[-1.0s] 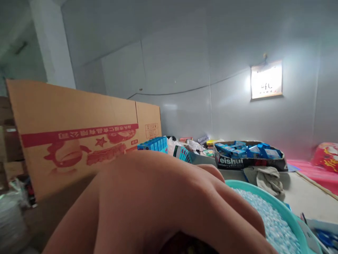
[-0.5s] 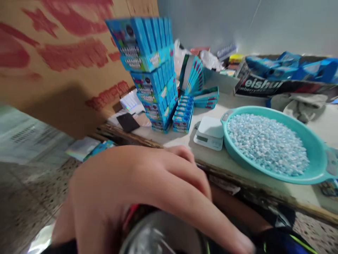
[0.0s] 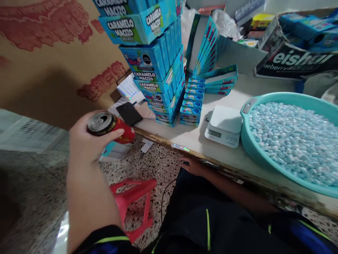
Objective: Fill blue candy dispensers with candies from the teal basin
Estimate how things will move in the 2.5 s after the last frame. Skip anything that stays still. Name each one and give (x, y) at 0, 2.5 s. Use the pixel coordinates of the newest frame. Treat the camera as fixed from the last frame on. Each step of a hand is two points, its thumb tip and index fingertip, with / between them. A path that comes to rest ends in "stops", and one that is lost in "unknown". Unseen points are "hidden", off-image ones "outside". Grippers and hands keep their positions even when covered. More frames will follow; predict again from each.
red drink can: (111, 128) (133, 113)
left hand: (124, 130)/(107, 113) (178, 166)/(178, 167)
right hand: (180, 165)/(176, 162) (216, 181)/(209, 177)

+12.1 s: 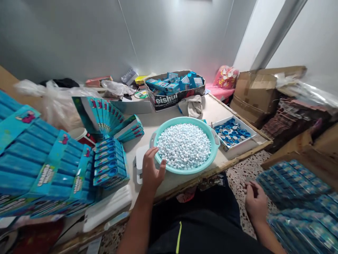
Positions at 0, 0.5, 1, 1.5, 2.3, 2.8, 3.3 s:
blue candy dispenser: hidden hidden hidden (208, 117) (204, 120) (200, 120) (196, 119)
left hand: (163, 161)/(162, 151) (162, 162)/(160, 153) (161, 158)/(160, 152) (158, 154)/(156, 152) (146, 153)/(139, 153) (168, 95)/(165, 91) (167, 104)/(164, 100)
right hand: (247, 183)/(247, 180) (179, 165)/(174, 148) (188, 144)/(187, 137) (182, 147)/(181, 141) (205, 115)/(205, 115) unknown

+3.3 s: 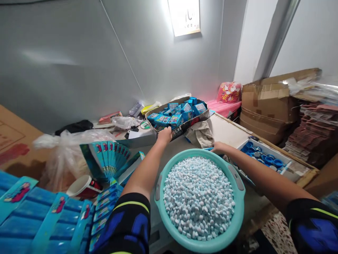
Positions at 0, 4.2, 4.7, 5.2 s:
black cardboard box of blue dispensers: (178, 118) (183, 123) stops
blue candy dispenser: (209, 149) (220, 155) stops
right hand: (209, 153)/(213, 152) (216, 159)/(225, 158) stops

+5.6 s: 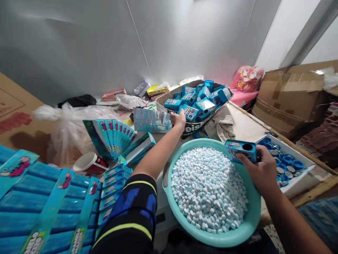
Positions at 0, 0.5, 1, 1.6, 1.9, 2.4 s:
blue candy dispenser: (241, 150) (240, 149) (241, 150) (241, 150) (230, 144) (227, 142)
shiny silver sheet with white back: (152, 121) (150, 124) (154, 125) (154, 126) (154, 128) (158, 129)
left hand: (181, 109)/(171, 113) (145, 124)/(132, 117) (140, 131)/(139, 130) (140, 135)/(142, 135) (139, 136)/(142, 134) (140, 134)/(143, 131)
right hand: (237, 153)/(247, 154) (237, 153)/(246, 153) (236, 153)/(247, 154) (237, 154)/(247, 154) (228, 144)/(235, 140) (207, 122)/(212, 124)

